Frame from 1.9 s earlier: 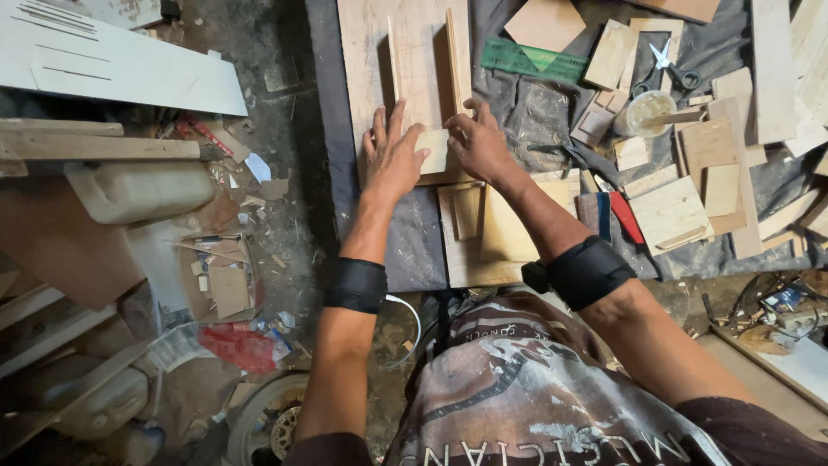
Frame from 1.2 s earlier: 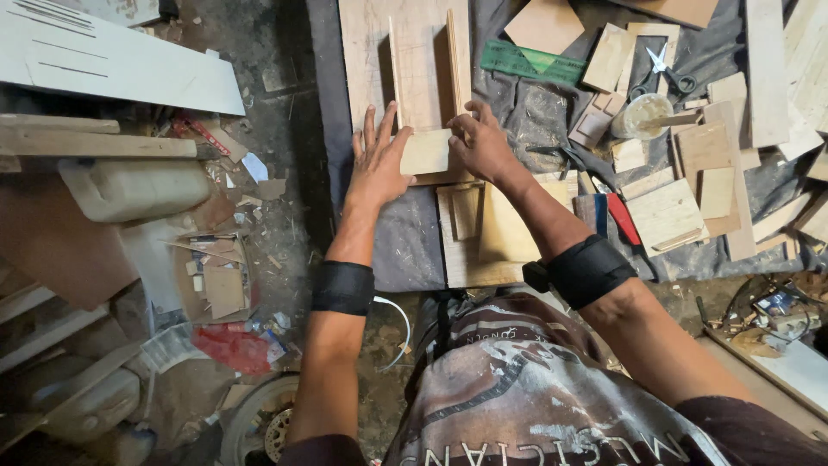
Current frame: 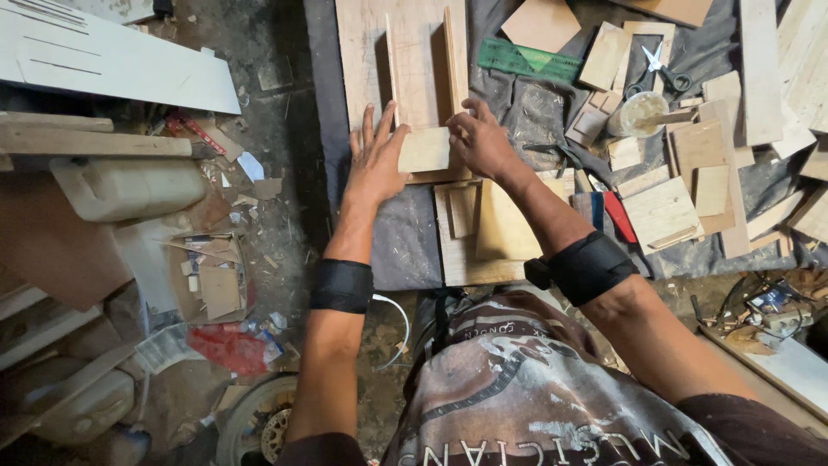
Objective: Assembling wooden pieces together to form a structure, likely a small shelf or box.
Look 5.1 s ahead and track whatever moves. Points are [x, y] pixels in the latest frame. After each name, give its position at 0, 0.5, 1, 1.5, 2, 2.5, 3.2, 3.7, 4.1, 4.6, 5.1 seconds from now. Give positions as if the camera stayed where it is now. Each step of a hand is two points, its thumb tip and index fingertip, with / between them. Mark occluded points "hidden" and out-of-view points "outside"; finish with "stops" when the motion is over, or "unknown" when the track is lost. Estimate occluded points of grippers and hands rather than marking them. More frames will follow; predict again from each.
small pale rectangular wooden plank: [404, 150] [404, 151] [413, 149] [404, 149] [402, 149] [403, 150] [402, 149] [406, 152] [405, 149] [424, 147] [446, 142]
left hand: [405, 178]/[407, 130] [406, 179]/[408, 129] [414, 183]/[411, 116] [427, 173]/[423, 123] [429, 174]/[422, 125] [428, 174]/[422, 127] [430, 174]/[422, 126] [427, 174]/[423, 126] [383, 141]/[350, 118] [404, 148]/[416, 135] [444, 156]/[454, 149]
right hand: [453, 140]/[451, 125] [453, 141]/[450, 123] [485, 133]/[481, 120] [457, 173]/[449, 149] [459, 177]/[449, 151] [459, 180]/[448, 153] [461, 179]/[448, 151] [454, 176]/[433, 150] [459, 169]/[435, 146] [479, 161]/[461, 144] [597, 202]/[609, 188]

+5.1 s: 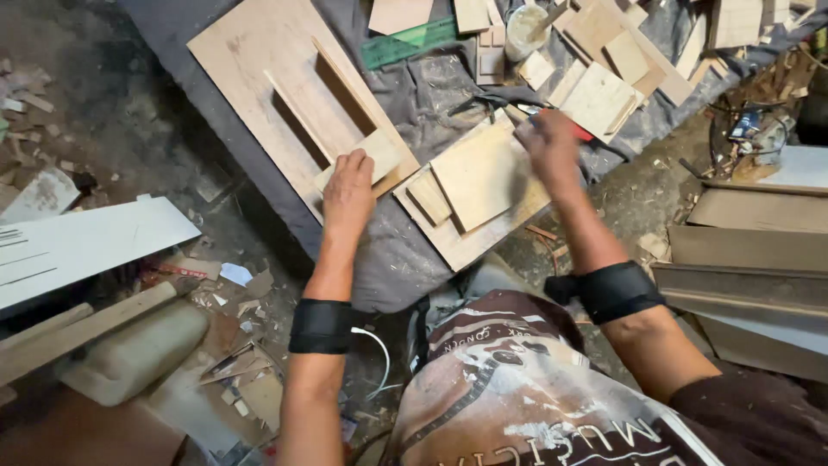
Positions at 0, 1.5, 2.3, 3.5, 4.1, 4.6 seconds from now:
small pale rectangular wooden plank: [358, 166] [358, 181] [356, 180] [425, 150] [421, 135] [417, 136]
thin dark pencil: hidden hidden hidden [428, 158] [415, 198] [418, 137]
left hand: [365, 179]/[369, 168] [381, 192]/[374, 187] [379, 196]/[369, 180] [423, 144]/[430, 141] [421, 131]/[424, 131] [418, 133]/[420, 131]
right hand: [530, 137]/[533, 119] [549, 131]/[560, 129] [559, 131]/[559, 130] [425, 170]/[425, 159] [412, 202]/[411, 186] [417, 147]/[419, 137]

